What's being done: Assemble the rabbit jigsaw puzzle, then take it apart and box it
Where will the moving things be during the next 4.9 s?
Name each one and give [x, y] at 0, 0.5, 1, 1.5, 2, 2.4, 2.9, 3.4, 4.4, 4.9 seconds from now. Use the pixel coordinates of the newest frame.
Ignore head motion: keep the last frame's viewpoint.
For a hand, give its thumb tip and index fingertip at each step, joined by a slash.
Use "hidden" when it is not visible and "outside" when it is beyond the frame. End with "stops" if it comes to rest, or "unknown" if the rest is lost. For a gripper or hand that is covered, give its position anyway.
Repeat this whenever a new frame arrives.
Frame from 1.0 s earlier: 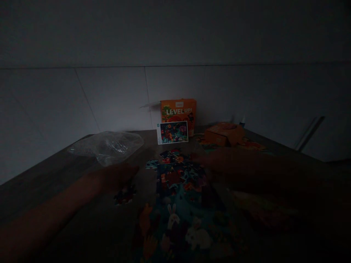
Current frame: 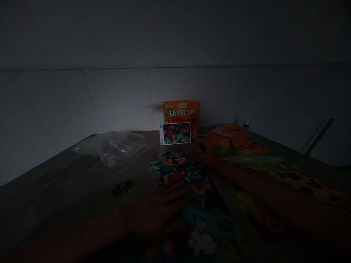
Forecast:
red jigsaw piece with teal corner: [174, 178] [169, 180] [154, 177] [154, 183] [153, 180] [157, 184] [158, 187] [146, 189] [128, 201] [129, 216]
left hand: [184, 228]/[196, 197] [144, 207]/[157, 183] [142, 195]/[157, 185] [148, 211]/[163, 195] [146, 201]/[147, 207] [146, 199]/[146, 202] [149, 198]/[153, 192] [146, 190]/[146, 186] [119, 208]/[130, 203] [115, 237]/[133, 210]
right hand: [198, 149]/[196, 146] [170, 183]/[169, 176] [172, 191]/[162, 186] [174, 196]/[157, 181] [174, 201]/[154, 192] [174, 196]/[164, 203] [171, 194]/[163, 194] [172, 191]/[164, 192] stops

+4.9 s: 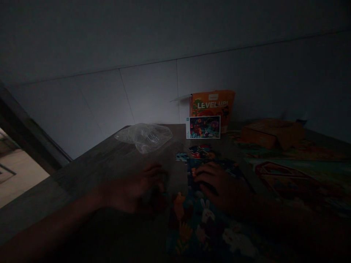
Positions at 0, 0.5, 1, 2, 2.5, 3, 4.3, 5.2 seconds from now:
red jigsaw piece with teal corner: [159, 198] [159, 201] [158, 204] [163, 173] [167, 186] [158, 205] [161, 204] [162, 202]
left hand: [151, 212]/[165, 194] [156, 225]/[166, 197] [157, 225]/[167, 196] [163, 173]/[166, 165] [163, 185]/[163, 181] [158, 205]/[159, 201] [163, 212]/[169, 207] [159, 219]/[169, 199]

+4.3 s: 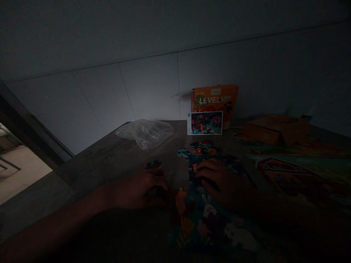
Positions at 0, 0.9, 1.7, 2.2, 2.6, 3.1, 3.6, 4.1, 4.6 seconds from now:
red jigsaw piece with teal corner: [162, 199] [164, 197] [163, 202] [162, 208] [158, 217] [171, 189] [178, 182] [185, 178] [184, 180]
left hand: [165, 207]/[170, 202] [161, 213]/[170, 194] [164, 216]/[169, 204] [165, 226]/[168, 218] [163, 224]/[163, 217] [167, 190]/[175, 178] [174, 190]/[180, 183] [178, 186]/[185, 184] [176, 191]/[185, 182]
right hand: [204, 179]/[195, 179] [203, 181]/[193, 179] [204, 228]/[183, 213] [203, 226]/[183, 212] [204, 227]/[183, 213] [203, 226]/[183, 212] [203, 196]/[195, 199] [201, 188]/[190, 185] [201, 190]/[189, 187]

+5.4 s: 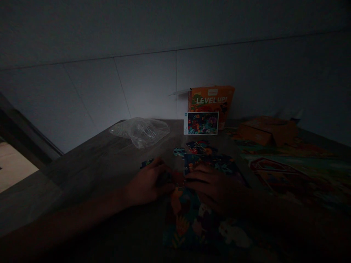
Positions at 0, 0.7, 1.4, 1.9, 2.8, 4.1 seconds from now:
red jigsaw piece with teal corner: [178, 178] [188, 181] [195, 167] [192, 167] hidden hidden
dark blue patterned jigsaw piece: [148, 164] [154, 167] [160, 169] [165, 174] [177, 178] [171, 173]
left hand: [172, 186]/[173, 176] [159, 165]/[164, 162] [162, 166]/[165, 168] [164, 177]/[162, 174] [170, 181]/[179, 176] [168, 175]/[172, 170]
right hand: [197, 191]/[183, 187] [200, 190]/[187, 189] [201, 170]/[197, 166] [201, 174]/[194, 170] [197, 190]/[183, 182] [198, 189]/[188, 187]

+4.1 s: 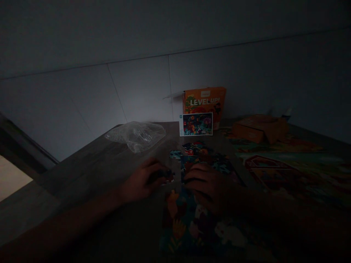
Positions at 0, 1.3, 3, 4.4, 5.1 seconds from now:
left hand: [165, 178]/[169, 173] [172, 159]/[176, 156] stops
right hand: [194, 191]/[184, 189] [196, 147]/[189, 142] [217, 181]/[213, 160] [219, 161]/[217, 156] [211, 167]/[208, 158]

